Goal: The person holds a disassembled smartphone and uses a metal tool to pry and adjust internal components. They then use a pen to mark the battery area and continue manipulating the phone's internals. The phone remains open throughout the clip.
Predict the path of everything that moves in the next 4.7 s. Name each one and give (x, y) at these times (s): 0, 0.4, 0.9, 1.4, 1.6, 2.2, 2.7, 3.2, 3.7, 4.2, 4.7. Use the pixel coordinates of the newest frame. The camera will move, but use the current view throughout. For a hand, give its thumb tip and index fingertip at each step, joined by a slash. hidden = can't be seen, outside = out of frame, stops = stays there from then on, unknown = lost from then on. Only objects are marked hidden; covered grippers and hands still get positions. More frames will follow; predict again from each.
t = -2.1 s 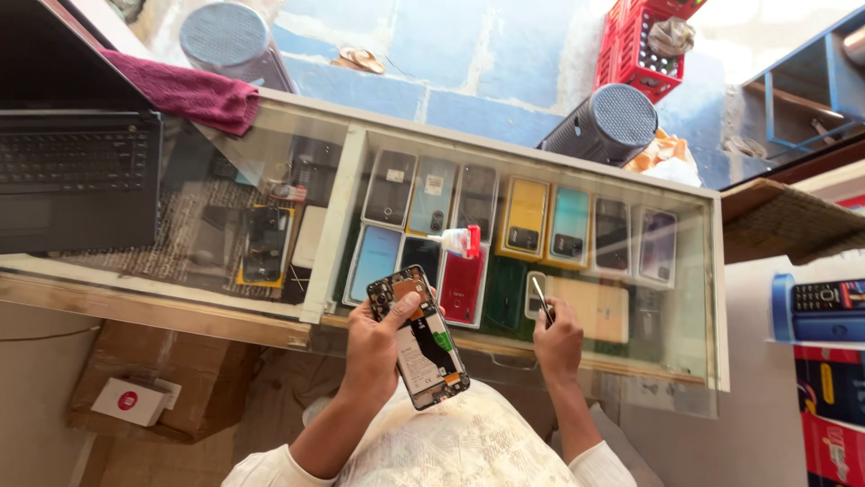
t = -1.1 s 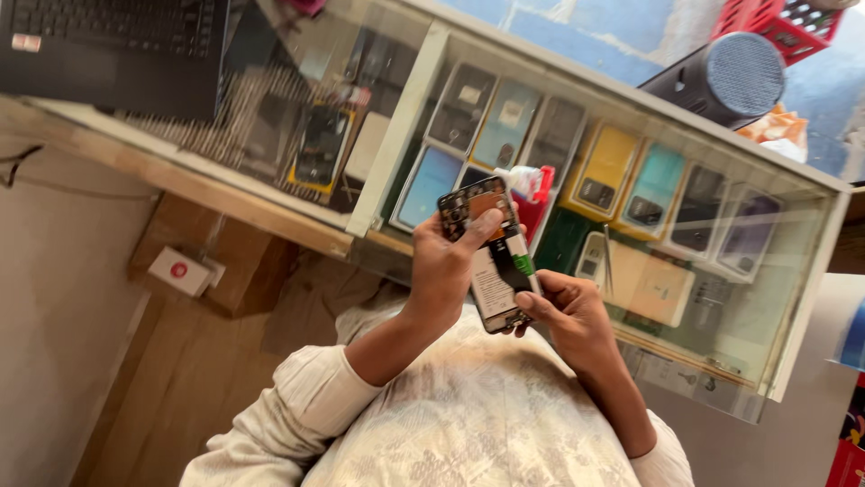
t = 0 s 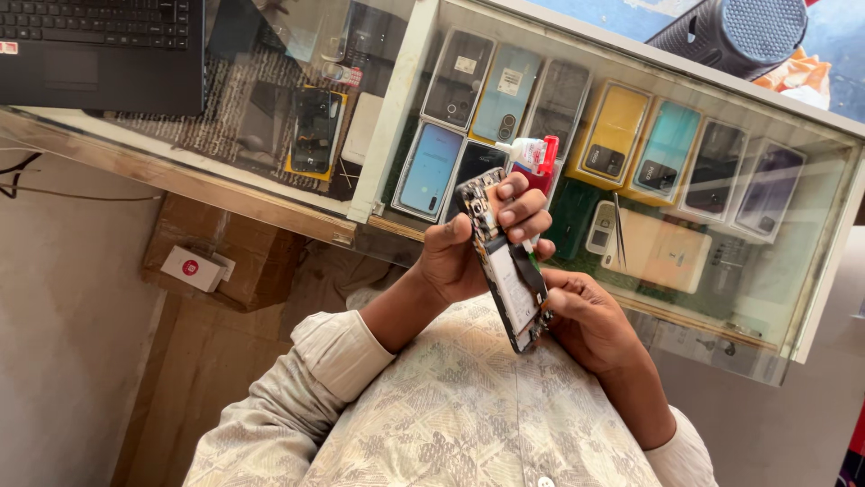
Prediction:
disassembled smartphone: (506, 261) (477, 250) (469, 233) (474, 219) (484, 222) (491, 283) (436, 351) (419, 345) (440, 313) (366, 256) (336, 249)
left hand: (461, 223)/(497, 197) (429, 208)/(469, 186) (414, 189)/(458, 180) (417, 168)/(458, 161) (430, 174)/(468, 163) (343, 245)/(479, 201) (461, 289)/(474, 312) (433, 282)/(422, 305) (435, 262)/(432, 283) (376, 207)/(386, 212) (347, 203)/(358, 213)
right hand: (555, 292)/(516, 289) (587, 283)/(569, 262) outside (517, 280)/(540, 268) (526, 271)/(543, 265) (552, 284)/(561, 282) (492, 301)/(492, 313) (485, 272)/(484, 260) (478, 260)/(463, 254) (401, 210)/(402, 211) (389, 220)/(389, 209)

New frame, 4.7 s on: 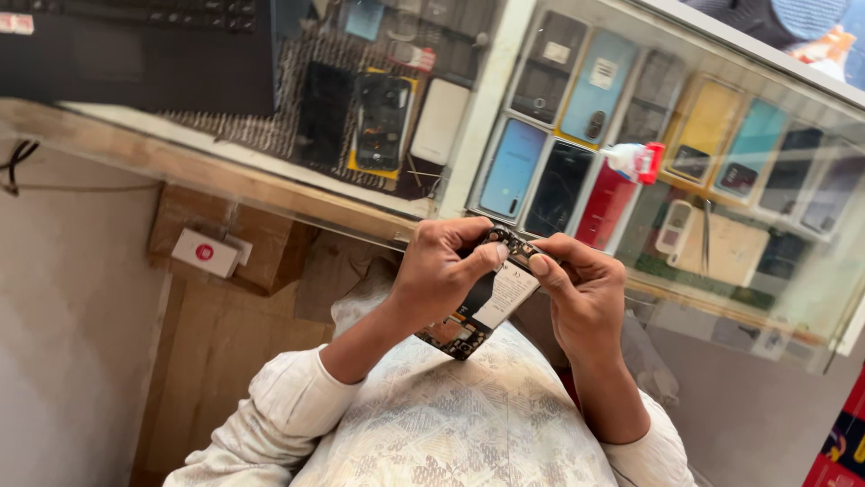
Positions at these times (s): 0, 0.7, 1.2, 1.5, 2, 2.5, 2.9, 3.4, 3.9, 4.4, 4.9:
disassembled smartphone: (481, 291) (574, 412) (530, 407) (481, 355) (429, 290) (438, 295) (462, 305) (498, 329) (507, 318) (473, 279) (447, 286)
left hand: (503, 246)/(508, 253) (584, 370)/(575, 378) (532, 350)/(534, 361) (482, 296)/(494, 302) (441, 227)/(445, 245) (451, 224)/(457, 243) (466, 233)/(469, 253) (519, 270)/(516, 284) (534, 271)/(537, 277) (488, 211)/(497, 231) (469, 230)/(472, 250)
right hand: (540, 260)/(531, 244) outside outside outside (543, 350)/(529, 337) (506, 299)/(489, 283) (522, 301)/(504, 287) (575, 291)/(552, 270) (556, 266)/(553, 266) (575, 276)/(544, 267) (502, 304)/(494, 307)

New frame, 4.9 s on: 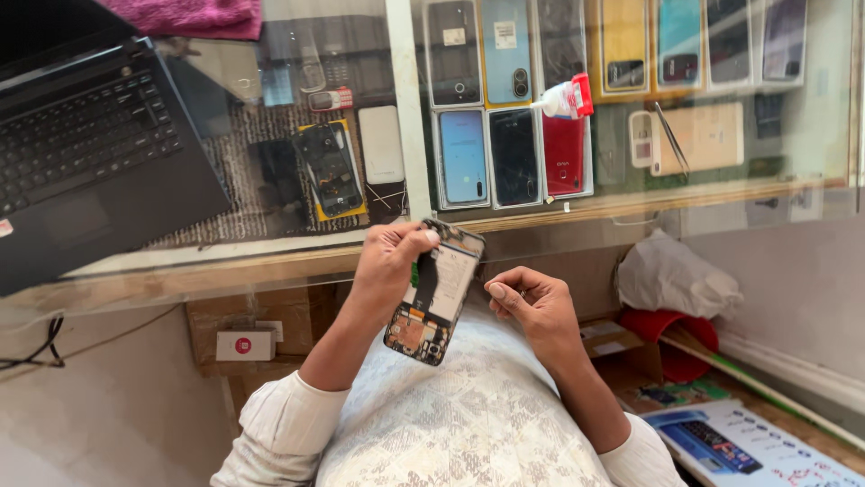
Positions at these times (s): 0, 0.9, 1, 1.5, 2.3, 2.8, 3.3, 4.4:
disassembled smartphone: (435, 291) (522, 431) (530, 445) (595, 438) (539, 389) (532, 396) (553, 404) (616, 447)
left hand: (432, 233)/(444, 250) (565, 398)/(553, 402) (574, 407)/(562, 412) (515, 427)/(589, 417) (542, 388)/(544, 379) (539, 428)/(564, 346) (601, 481)/(591, 367) outside
right hand: (496, 284)/(492, 289) (574, 400)/(566, 396) (582, 414)/(574, 408) (653, 433)/(642, 423) (586, 413)/(562, 397) (575, 419)/(553, 404) (587, 429)/(562, 412) outside

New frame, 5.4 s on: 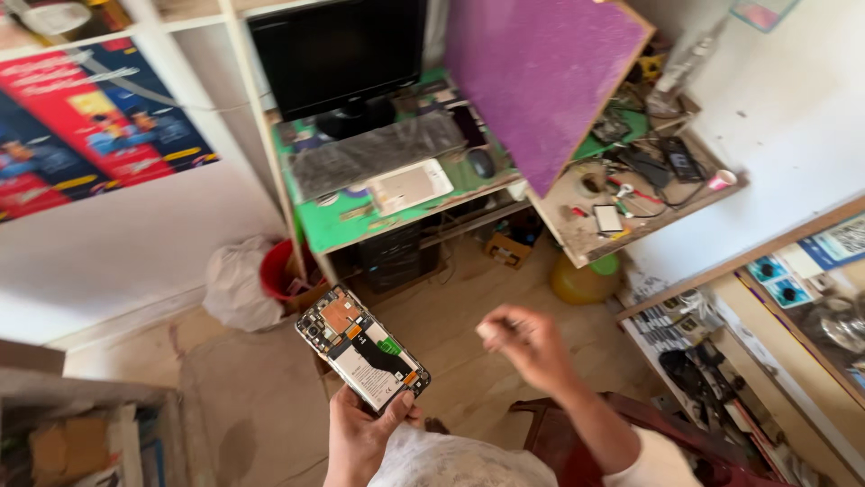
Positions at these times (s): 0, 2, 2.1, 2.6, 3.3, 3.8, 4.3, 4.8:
disassembled smartphone: (362, 350) (478, 195) (468, 199) (318, 389) outside outside outside outside
black marker pen with blue end: hidden hidden (742, 76) (430, 315) (141, 467) outside outside outside
blue marker cap: hidden hidden (641, 156) (466, 329) (252, 408) outside outside outside
left hand: (417, 381)/(408, 371) (519, 204)/(510, 207) (509, 210)/(498, 210) (377, 362)/(365, 365) outside outside outside outside
right hand: (479, 324)/(474, 326) (803, 30)/(792, 15) (722, 67)/(699, 59) (417, 303)/(404, 326) (87, 482)/outside outside outside outside

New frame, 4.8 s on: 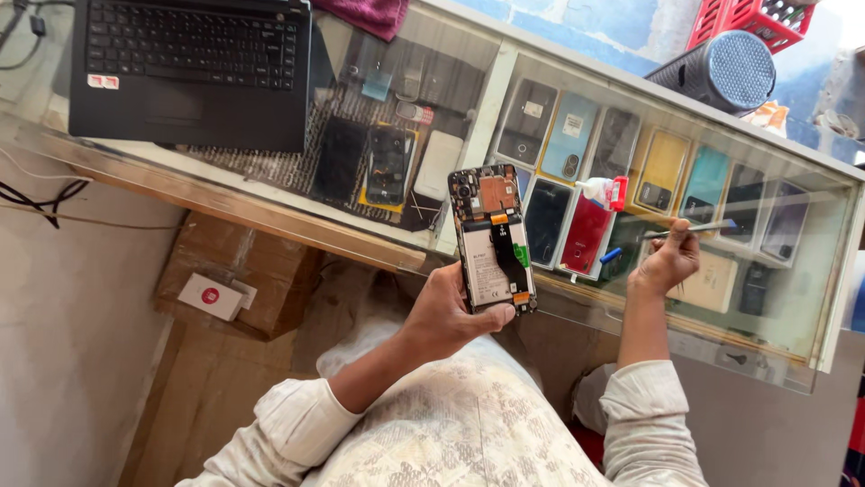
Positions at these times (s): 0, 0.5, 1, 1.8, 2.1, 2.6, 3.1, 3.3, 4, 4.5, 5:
disassembled smartphone: (492, 241) (547, 234) (580, 244) (538, 210) (536, 207) (542, 209) (549, 215) (542, 219) (434, 257) (248, 267) (192, 251)
black marker pen with blue end: (689, 229) (701, 341) (659, 327) (592, 294) (593, 294) (599, 294) (607, 300) (603, 301) hidden hidden (217, 351)
left hand: (511, 312)/(509, 287) (576, 307)/(567, 284) (622, 322)/(599, 302) (567, 296)/(553, 267) (567, 292)/(551, 265) (572, 297)/(558, 267) (578, 300)/(562, 273) (575, 303)/(557, 282) (492, 314)/(486, 292) (307, 322)/(304, 298) (232, 313)/(242, 295)
right hand: (713, 177)/(696, 186) (702, 308)/(640, 281) (615, 290)/(630, 272) (544, 253)/(563, 242) (542, 251)/(560, 241) (547, 252)/(566, 244) (557, 252)/(574, 251) (553, 257)/(569, 255) (531, 251)/(525, 264) (313, 312)/(297, 305) (243, 205)/(291, 163)

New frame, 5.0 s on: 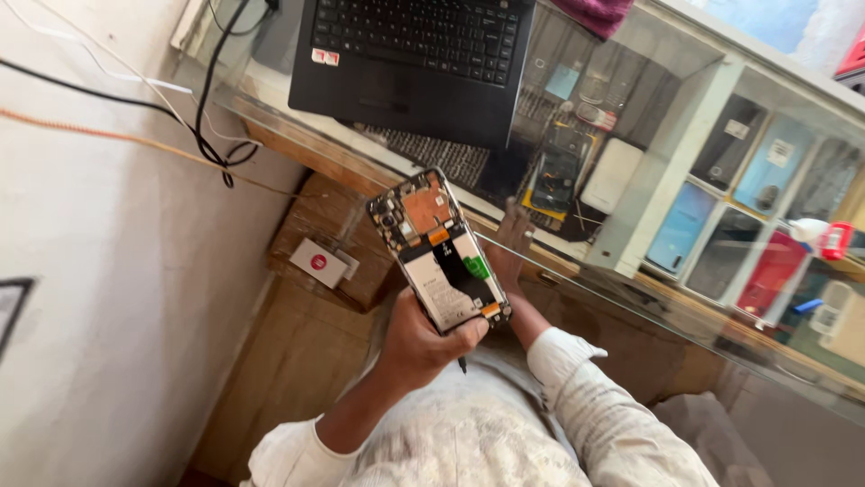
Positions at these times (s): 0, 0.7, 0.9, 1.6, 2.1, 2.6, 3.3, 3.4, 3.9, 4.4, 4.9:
disassembled smartphone: (439, 253) (417, 236) (411, 234) (451, 236) (588, 259) (734, 303) (834, 329) (821, 326) (797, 312) (795, 310) (803, 313)
black marker pen with blue end: (462, 360) (443, 331) (439, 332) (471, 340) (687, 402) outside outside outside outside stops
left hand: (481, 325)/(482, 305) (457, 298)/(458, 284) (452, 295)/(451, 279) (486, 304)/(490, 291) (611, 342)/(606, 309) (759, 397)/(748, 378) (832, 442)/(817, 396) (816, 436)/(804, 391) (779, 420)/(773, 373) (776, 417)/(764, 377) (776, 420)/(775, 376)
right hand: (452, 202)/(507, 165) (476, 140)/(544, 113) (471, 149)/(538, 117) (463, 289)/(460, 278) (584, 355)/(573, 346) outside outside (851, 379)/outside (809, 359)/(850, 365) (799, 352)/(837, 359) (799, 358)/(842, 364)

